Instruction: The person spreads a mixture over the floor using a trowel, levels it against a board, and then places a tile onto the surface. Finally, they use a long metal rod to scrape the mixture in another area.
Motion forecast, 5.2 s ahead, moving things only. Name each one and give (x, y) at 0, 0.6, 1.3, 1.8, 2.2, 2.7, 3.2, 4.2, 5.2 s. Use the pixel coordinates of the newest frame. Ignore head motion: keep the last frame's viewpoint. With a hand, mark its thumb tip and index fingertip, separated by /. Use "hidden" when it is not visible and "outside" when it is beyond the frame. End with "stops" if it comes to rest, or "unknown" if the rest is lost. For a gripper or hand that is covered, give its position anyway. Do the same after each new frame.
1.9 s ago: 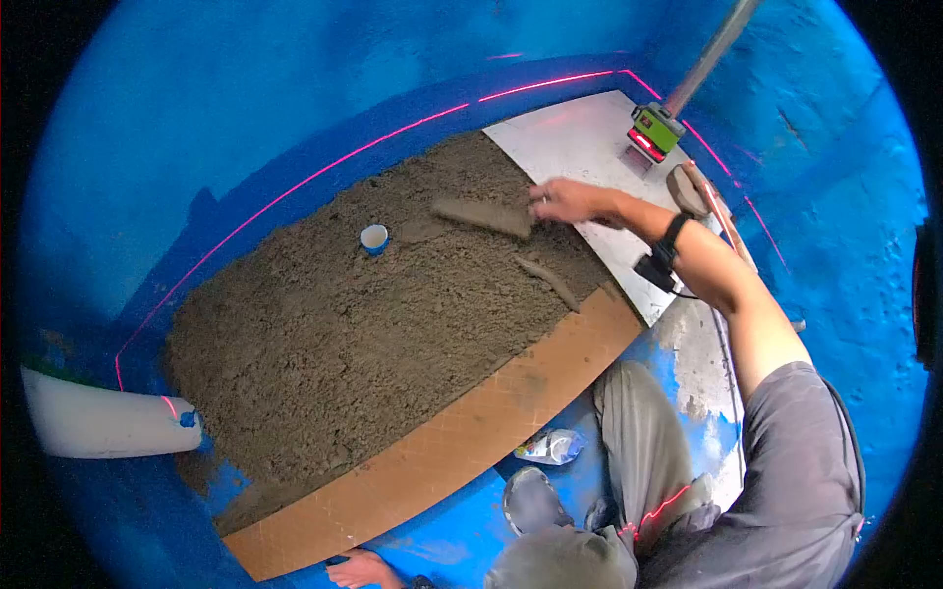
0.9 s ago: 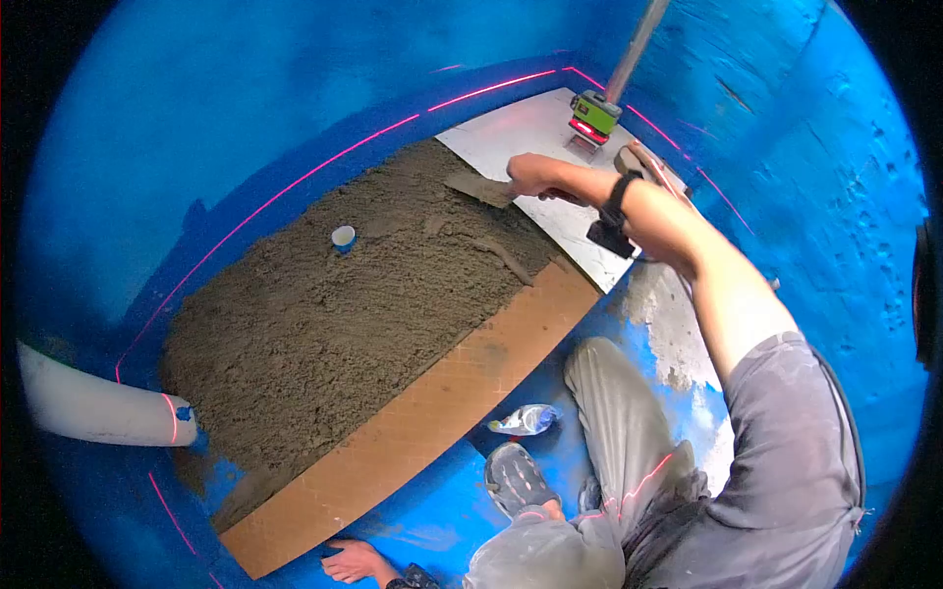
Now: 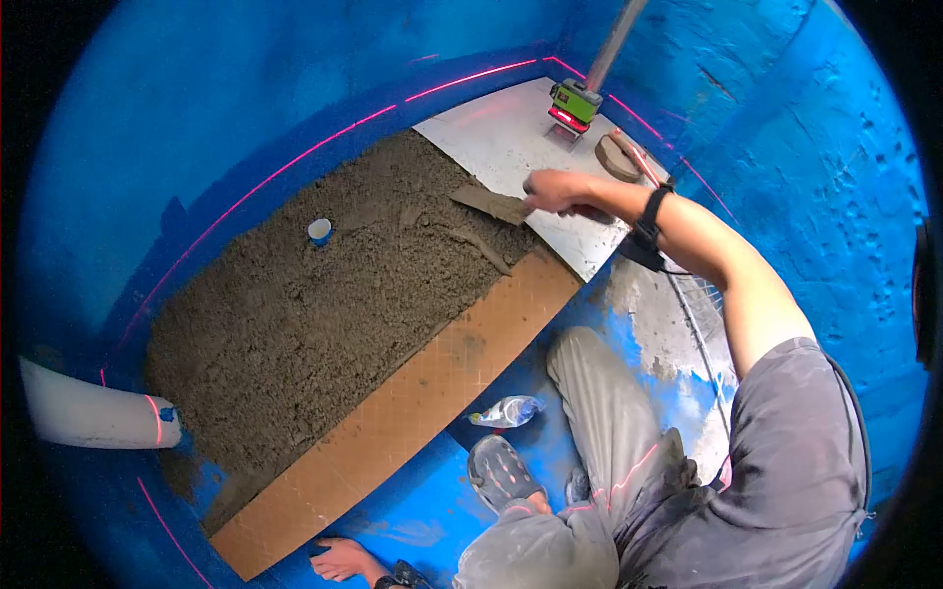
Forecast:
steel trowel with red handle: (507, 209) (494, 284) (513, 251) (458, 279) (497, 208) (383, 241) (422, 261) (283, 253) (371, 292)
right hand: (526, 206)/(540, 206) (523, 291)/(531, 285) (546, 270)/(549, 267) (486, 277)/(493, 271) (512, 216)/(521, 212) (406, 246)/(412, 245) (442, 256)/(457, 248) (267, 273)/(282, 287) (376, 309)/(391, 311)

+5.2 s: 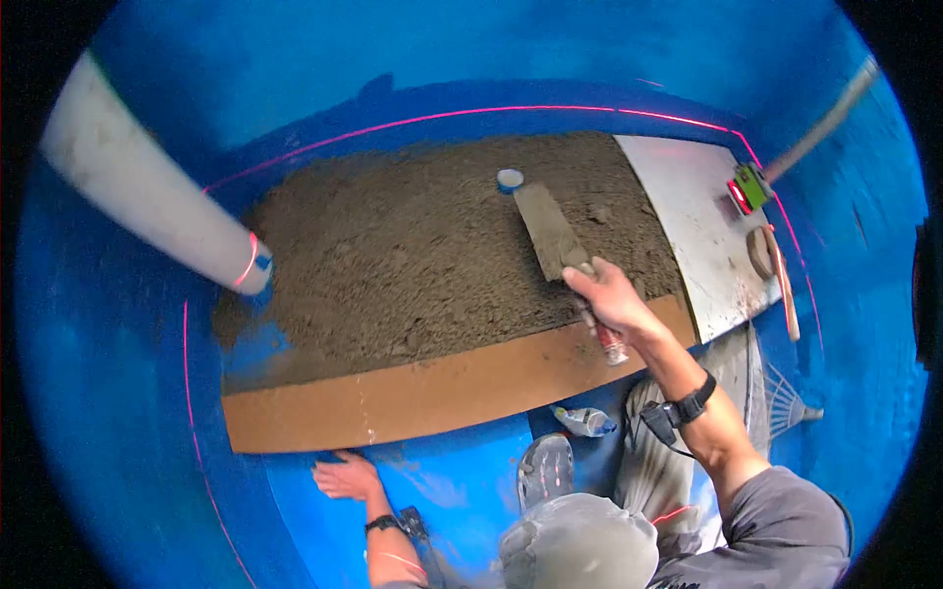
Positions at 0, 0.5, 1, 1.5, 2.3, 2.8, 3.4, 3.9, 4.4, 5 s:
steel trowel with red handle: (560, 256) (405, 296) (348, 241) (266, 233) (440, 164) (453, 231) (453, 231) (453, 231) (453, 231) (395, 204)
small piece of debris: hidden hidden hidden hidden hidden hidden (368, 186) (682, 380) hidden hidden
right hand: (568, 272)/(573, 281) (414, 315)/(425, 319) (359, 247)/(367, 254) (272, 229)/(274, 241) (459, 153)/(472, 146) (394, 188)/(411, 174) (383, 179)/(396, 185) (693, 380)/(707, 385) (518, 280)/(540, 268) (376, 225)/(381, 228)

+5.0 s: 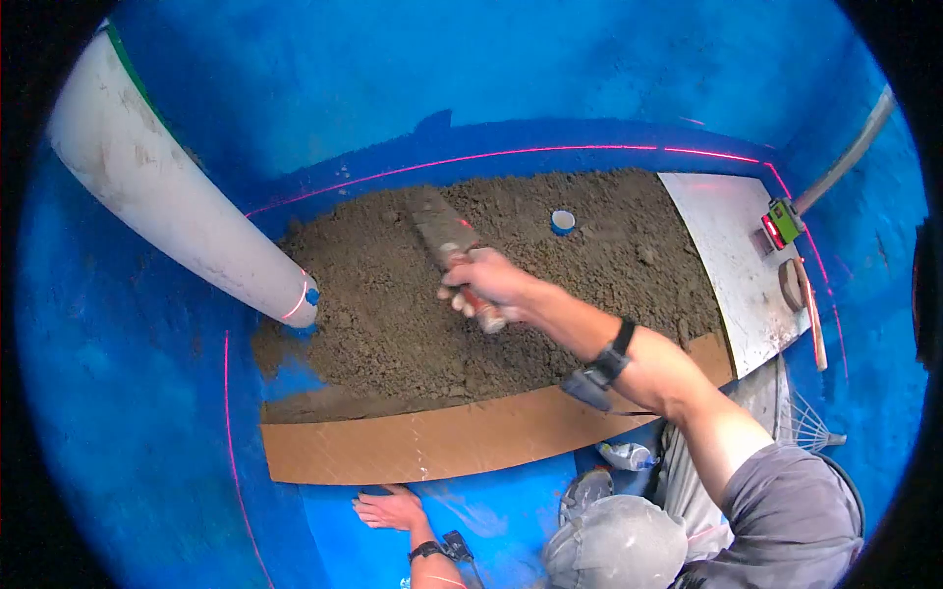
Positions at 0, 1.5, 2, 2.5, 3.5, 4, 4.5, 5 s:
steel trowel with red handle: (457, 247) (573, 243) (618, 297) (543, 329) (576, 326) (492, 284) (538, 298) (625, 310)
right hand: (443, 272)/(448, 274) (596, 267)/(599, 264) (657, 319)/(657, 309) (575, 352)/(576, 341) (588, 371)/(606, 364) (511, 329)/(517, 318) (553, 340)/(568, 334) (638, 346)/(652, 340)

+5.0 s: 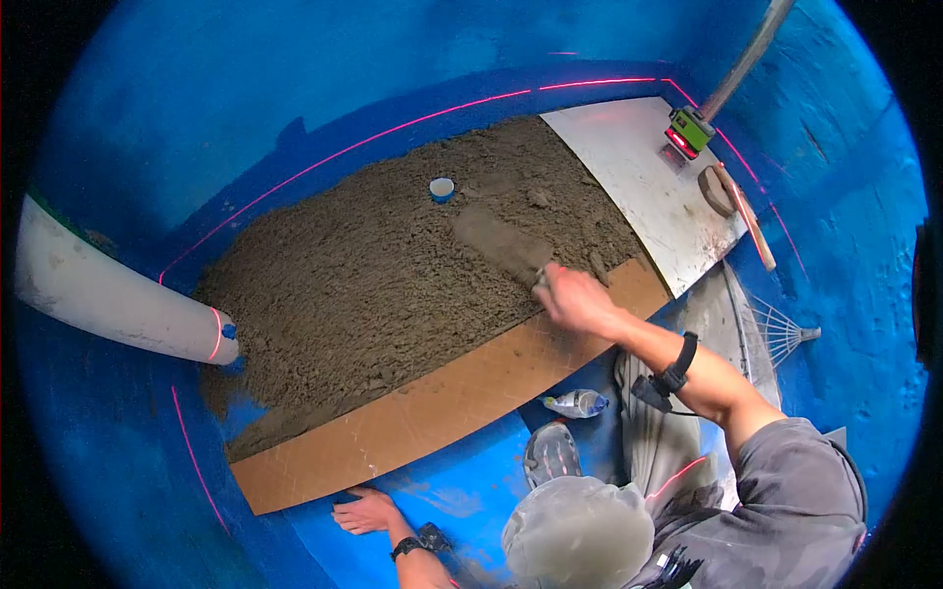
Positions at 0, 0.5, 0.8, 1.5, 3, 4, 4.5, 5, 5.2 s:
steel trowel with red handle: (520, 259) (468, 278) (417, 202) (284, 270) (288, 389) (271, 295) (281, 334) (249, 402) (219, 381)
right hand: (539, 293)/(556, 283) (495, 269)/(509, 293) (426, 193)/(431, 207) (293, 258)/(299, 276) (300, 368)/(315, 383) (282, 298)/(301, 289) (296, 322)/(320, 321) (264, 393)/(280, 394) (259, 390)/(254, 378)

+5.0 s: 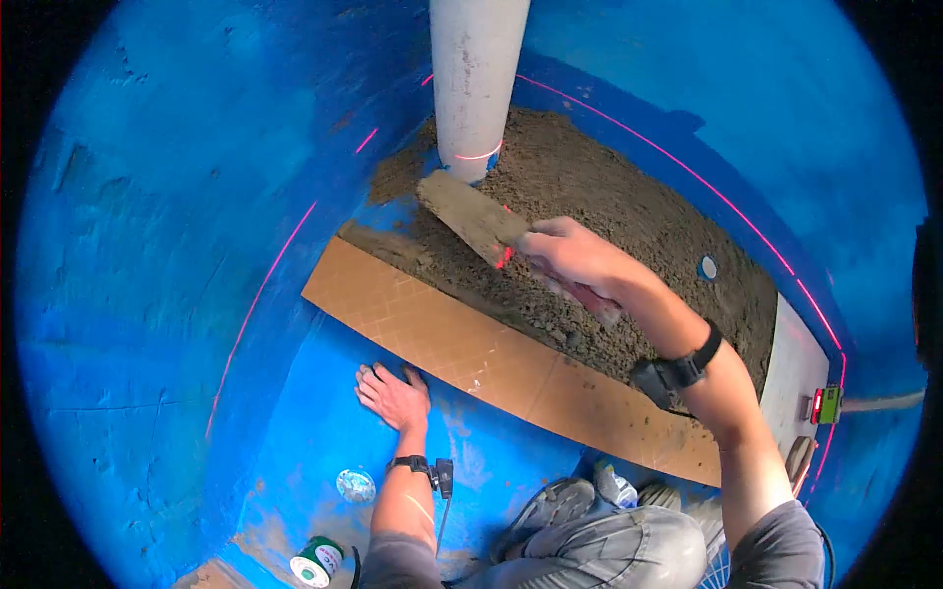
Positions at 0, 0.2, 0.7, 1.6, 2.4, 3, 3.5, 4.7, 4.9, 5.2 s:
steel trowel with red handle: (495, 236) (470, 185) (416, 182) (428, 189) (412, 176) (431, 185) (452, 169) (441, 104) (454, 198) (443, 152)
right hand: (525, 249)/(532, 265) (498, 236)/(503, 222) (448, 244)/(455, 225) (457, 244)/(460, 224) (451, 240)/(451, 218) (465, 232)/(465, 213) (489, 214)/(494, 197) (471, 172)/(492, 150) (477, 234)/(488, 220) (467, 223)/(480, 207)

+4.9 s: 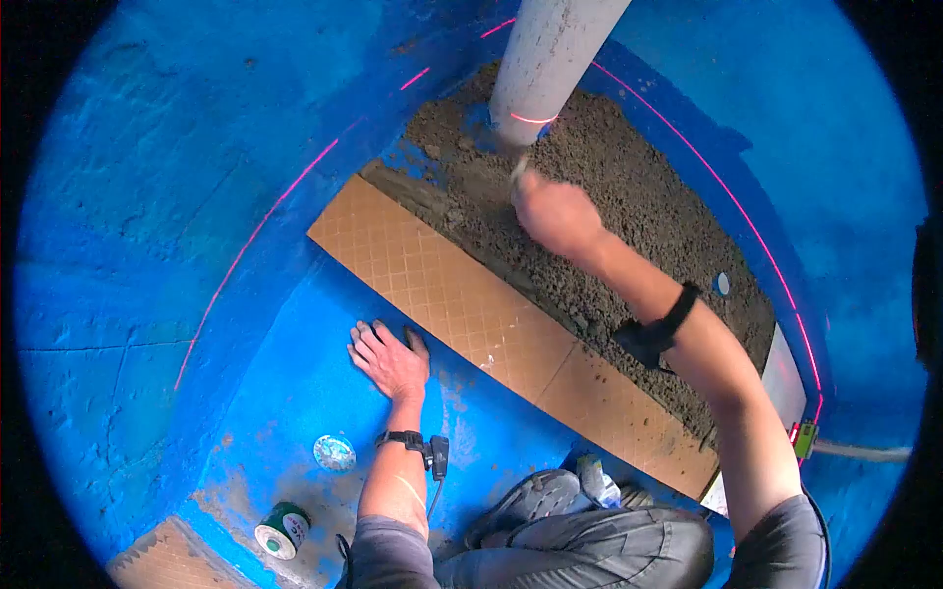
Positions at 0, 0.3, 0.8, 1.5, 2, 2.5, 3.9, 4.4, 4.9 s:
steel trowel with red handle: (501, 159) (508, 108) (526, 100) (505, 139) (492, 159) (492, 159) (477, 149) (486, 144) (495, 121)
right hand: (521, 201)/(535, 189) (522, 186)/(539, 173) (528, 177)/(544, 165) (519, 197)/(533, 181) (416, 173)/(413, 171) (432, 175)/(413, 166) (537, 191)/(561, 188) (545, 181)/(544, 154) (566, 151)/(555, 108)

